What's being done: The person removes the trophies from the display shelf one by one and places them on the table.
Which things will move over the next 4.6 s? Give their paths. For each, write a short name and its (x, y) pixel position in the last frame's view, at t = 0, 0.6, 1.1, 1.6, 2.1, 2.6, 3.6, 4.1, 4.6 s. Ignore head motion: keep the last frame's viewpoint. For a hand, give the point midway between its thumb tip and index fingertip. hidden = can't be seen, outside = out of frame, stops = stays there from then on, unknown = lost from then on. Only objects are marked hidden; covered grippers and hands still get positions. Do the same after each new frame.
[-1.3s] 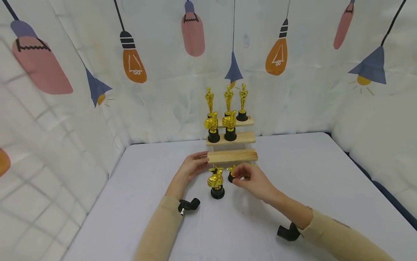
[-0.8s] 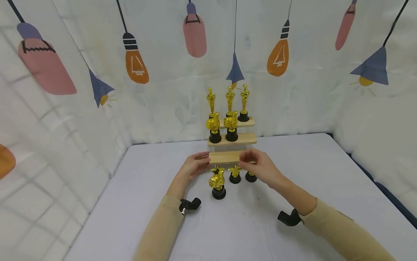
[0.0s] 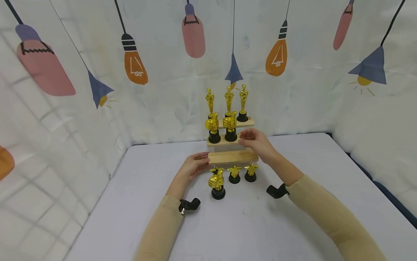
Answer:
gold thumbs-up trophy: (230, 128) (230, 128) (230, 128) (230, 128) (229, 128) (230, 128) (232, 136) (234, 141) (236, 149)
right hand: (234, 138) (231, 132) (229, 130) (226, 130) (225, 131) (226, 131) (228, 141) (230, 147) (231, 155)

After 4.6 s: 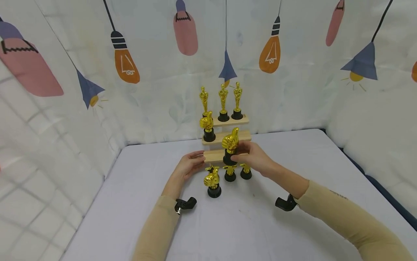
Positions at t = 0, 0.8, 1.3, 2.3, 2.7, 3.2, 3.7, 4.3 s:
gold thumbs-up trophy: (231, 147) (231, 158) (233, 168) (233, 178) stops
right hand: (226, 154) (225, 164) (228, 174) (229, 185) (229, 186) (228, 187) (234, 186) (240, 165)

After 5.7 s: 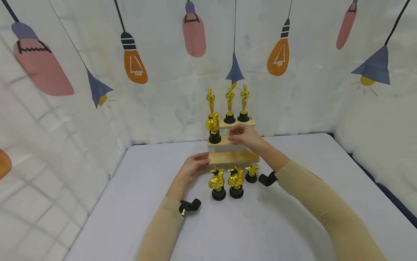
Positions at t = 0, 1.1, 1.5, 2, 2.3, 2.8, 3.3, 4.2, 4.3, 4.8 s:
gold thumbs-up trophy: (214, 129) (213, 129) (214, 129) (220, 130) (219, 130) (221, 130) (223, 130) (234, 134) (235, 134) (245, 141)
right hand: (223, 134) (210, 132) (210, 132) (216, 132) (214, 132) (215, 133) (218, 132) (227, 138) (229, 139) (239, 146)

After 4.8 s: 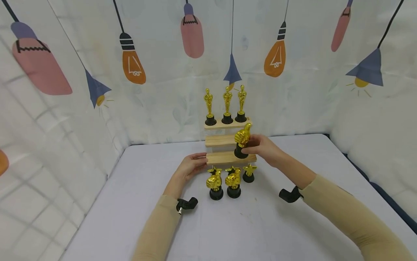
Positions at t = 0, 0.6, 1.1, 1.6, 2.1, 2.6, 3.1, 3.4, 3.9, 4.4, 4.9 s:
gold thumbs-up trophy: (242, 141) (251, 152) (254, 160) (257, 170) (255, 176) (253, 180) stops
right hand: (236, 146) (244, 157) (248, 165) (251, 174) (249, 181) (248, 185) (247, 185) (247, 185) (252, 184) (260, 174) (260, 157)

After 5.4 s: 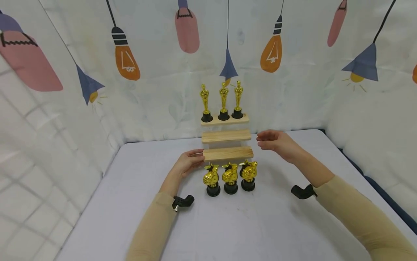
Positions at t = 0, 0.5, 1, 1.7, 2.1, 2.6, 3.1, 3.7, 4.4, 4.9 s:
right hand: (253, 141) (248, 130) (244, 121) (238, 114) (238, 110) (235, 107) (232, 108) (232, 109) (231, 110) (233, 112)

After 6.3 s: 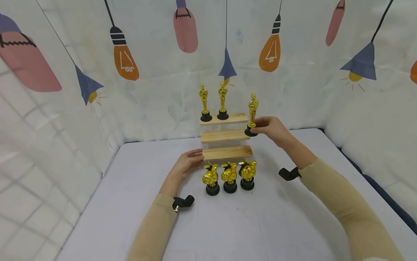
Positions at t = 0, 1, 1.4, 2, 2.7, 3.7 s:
gold human statuette trophy: (252, 116) (252, 127) (244, 136) (235, 147) (228, 161) (218, 187)
right hand: (246, 126) (245, 140) (237, 149) (228, 161) (221, 175) (212, 198)

